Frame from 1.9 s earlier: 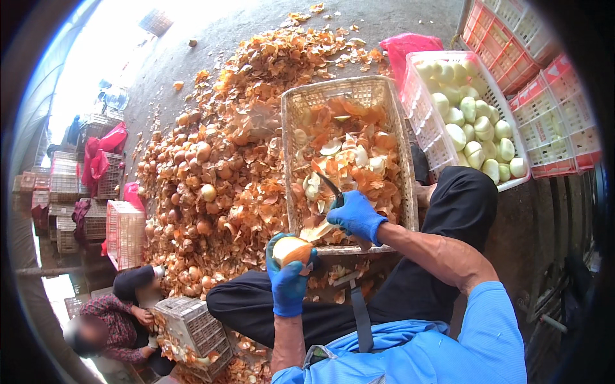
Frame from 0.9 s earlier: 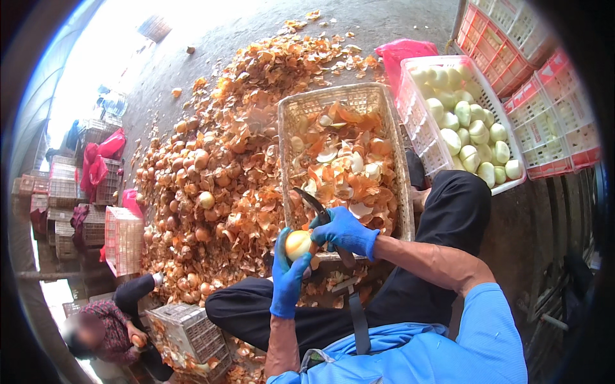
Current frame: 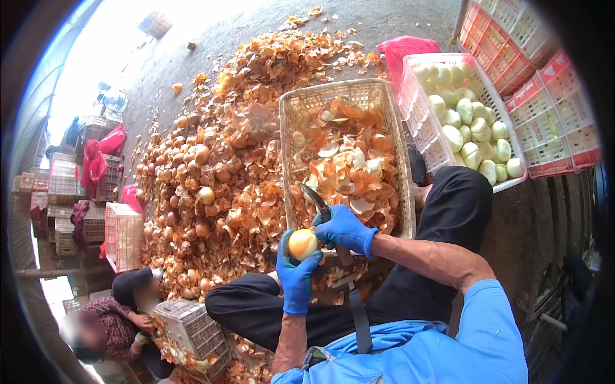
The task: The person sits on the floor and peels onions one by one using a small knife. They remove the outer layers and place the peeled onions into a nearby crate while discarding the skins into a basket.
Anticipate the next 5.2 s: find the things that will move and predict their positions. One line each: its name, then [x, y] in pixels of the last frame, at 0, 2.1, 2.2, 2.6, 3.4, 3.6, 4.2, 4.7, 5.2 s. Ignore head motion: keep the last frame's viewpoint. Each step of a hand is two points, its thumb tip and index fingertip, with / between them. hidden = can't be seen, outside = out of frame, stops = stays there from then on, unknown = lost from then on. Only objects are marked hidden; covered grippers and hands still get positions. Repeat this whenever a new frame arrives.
small dark curved knife: [324, 210] [331, 189] [332, 191] [319, 202] [318, 217] [316, 210] [316, 218] [316, 222] [319, 210]
large onion: [303, 244] [294, 221] [293, 219] [298, 221] [300, 232] [296, 232] [296, 233] [301, 235] [297, 239]
left hand: [319, 253]/[293, 230] [290, 228]/[288, 209] [288, 225]/[289, 207] [288, 226]/[294, 210] [297, 236]/[296, 220] [294, 236]/[291, 220] [293, 238]/[292, 221] [302, 238]/[297, 223] [291, 244]/[292, 226]
right hand: [315, 231]/[315, 232] [318, 202]/[322, 198] [315, 207]/[320, 200] [309, 224]/[307, 209] [313, 222]/[318, 219] [311, 220]/[312, 216] [312, 231]/[311, 223] [314, 229]/[317, 222] [311, 229]/[311, 227]

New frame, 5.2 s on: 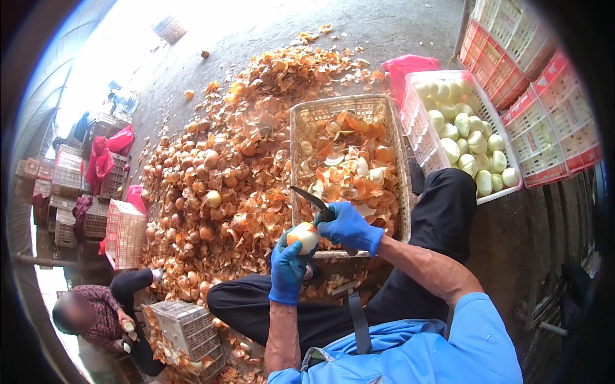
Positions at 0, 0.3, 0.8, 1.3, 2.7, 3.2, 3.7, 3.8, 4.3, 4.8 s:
small dark curved knife: [325, 211] [321, 220] [332, 203] [332, 202] [358, 176] [326, 219] [323, 225] [322, 227] [328, 213] [323, 220]
large onion: [303, 239] [303, 240] [307, 239] [308, 237] [285, 240] [302, 235] [303, 239] [304, 240] [302, 241] [307, 242]
left hand: [297, 242]/[299, 227] [300, 242]/[299, 227] [302, 245]/[300, 224] [300, 239]/[307, 224] [265, 250]/[284, 226] [291, 240]/[301, 223] [297, 246]/[303, 227] [297, 246]/[304, 227] [293, 250]/[301, 228] [307, 246]/[305, 226]
right hand: [317, 229]/[317, 228] [317, 234]/[318, 227] [323, 218]/[323, 219] [326, 220]/[322, 220] [345, 185]/[345, 186] [319, 226]/[316, 220] [321, 232]/[318, 227] [321, 233]/[319, 227] [317, 226]/[317, 229] [319, 230]/[322, 226]

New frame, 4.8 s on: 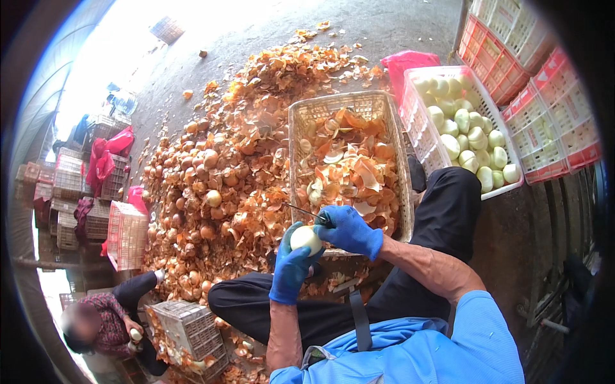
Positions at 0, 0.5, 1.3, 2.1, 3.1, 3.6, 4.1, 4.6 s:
small dark curved knife: [322, 219] [325, 215] [338, 197] [349, 172] [331, 201] [316, 237] [328, 224] [317, 235]
large onion: [306, 241] [301, 243] [288, 239] [285, 234] [300, 242] [294, 239] [305, 243] [295, 237]
left hand: [306, 245]/[304, 225] [313, 249]/[293, 226] [287, 249]/[284, 226] [272, 232]/[284, 225] [288, 246]/[300, 228] [282, 245]/[292, 230] [296, 247]/[299, 228] [278, 245]/[292, 226]
right hand: [317, 229]/[321, 225] [314, 230]/[315, 232] [327, 209]/[327, 217] [337, 185]/[334, 183] [324, 211]/[323, 213] [328, 237]/[331, 234] [332, 220]/[336, 218] [329, 236]/[333, 232]

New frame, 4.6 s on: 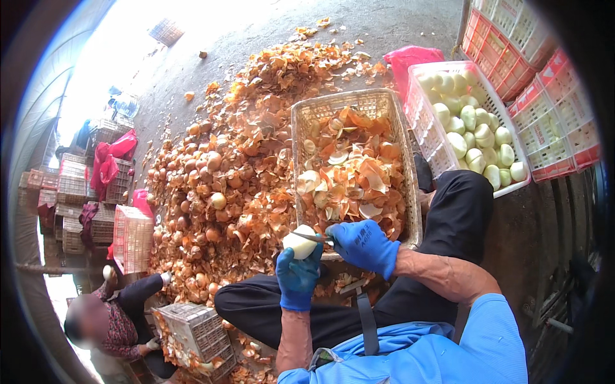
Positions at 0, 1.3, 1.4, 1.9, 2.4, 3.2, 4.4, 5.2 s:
large onion: [301, 242] [428, 128] [459, 135] [480, 162] [492, 180] stops
left hand: [284, 249]/[297, 230] [438, 144]/[423, 112] [468, 150]/[458, 124] [490, 188]/[489, 167] [474, 156]/[475, 146] [474, 195]/[490, 182] [462, 184]/[453, 174] [473, 117]/[466, 94]
right hand: [335, 240]/[339, 236] [293, 238]/[294, 232] [283, 246]/[284, 239] [275, 255]/[274, 248] [283, 253]/[283, 247] [282, 243]/[283, 238] [276, 258]/[278, 254] [290, 238]/[293, 235]

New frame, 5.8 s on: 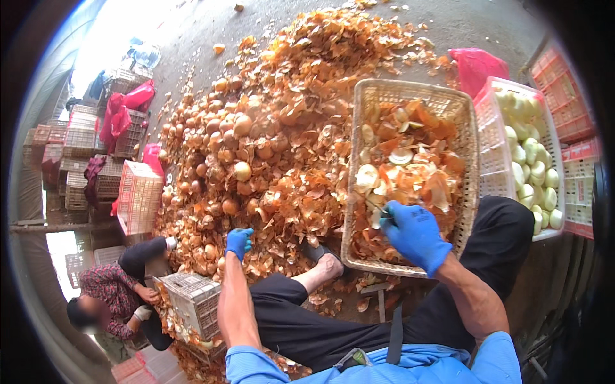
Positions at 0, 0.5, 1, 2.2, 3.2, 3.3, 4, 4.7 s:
small dark curved knife: [384, 214] [405, 209] [404, 214] [390, 219] [373, 228] [383, 238] [380, 277] [375, 277]
small brown onion: hidden hidden hidden [360, 240] [346, 253] [352, 256] [352, 269] [354, 271]
left hand: [251, 228]/[248, 231] [275, 208]/[271, 200] [322, 197]/[311, 175] [374, 257]/[354, 224] [362, 263]/[344, 239] [364, 265]/[345, 241] [368, 277]/[348, 263] [372, 277]/[347, 260]
right hand: [384, 220]/[389, 218] [397, 216]/[398, 213] [395, 221]/[397, 218] [373, 246]/[369, 231] [375, 243]/[380, 238] [380, 250]/[386, 244] [387, 286]/[393, 281] [381, 289]/[387, 284]

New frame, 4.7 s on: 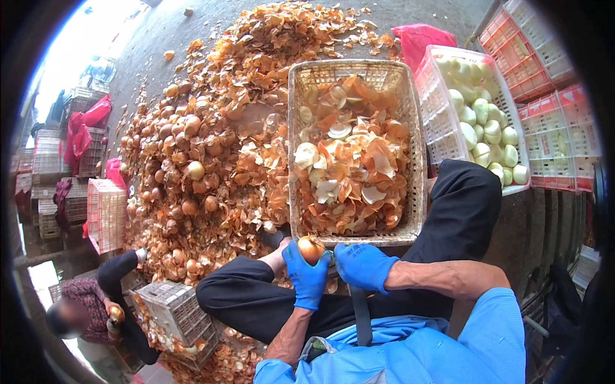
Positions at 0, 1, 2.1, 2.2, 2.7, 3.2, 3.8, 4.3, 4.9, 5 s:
small dark curved knife: [330, 252] [328, 251] [329, 221] [319, 223] [338, 208] [343, 197] [350, 179] [329, 247] [328, 255] [328, 256]
small brown onion: [309, 250] [308, 249] [299, 246] [303, 245] [316, 243] [311, 241] [298, 238] [305, 252] stops
left hand: [329, 253]/[301, 240] [322, 256]/[301, 239] [315, 259]/[295, 231] [318, 260]/[298, 232] [323, 263]/[308, 223] [330, 250]/[306, 224] [305, 245]/[292, 222] [320, 256]/[294, 240] [321, 263]/[294, 246] [322, 263]/[295, 246]
right hand: [338, 263]/[344, 258] [339, 262]/[340, 256] [326, 245]/[329, 236] [320, 246]/[324, 232] [331, 227]/[331, 231] [331, 215]/[332, 220] [345, 189]/[350, 187] [337, 255]/[341, 250] [339, 264]/[341, 256] [337, 264]/[340, 257]

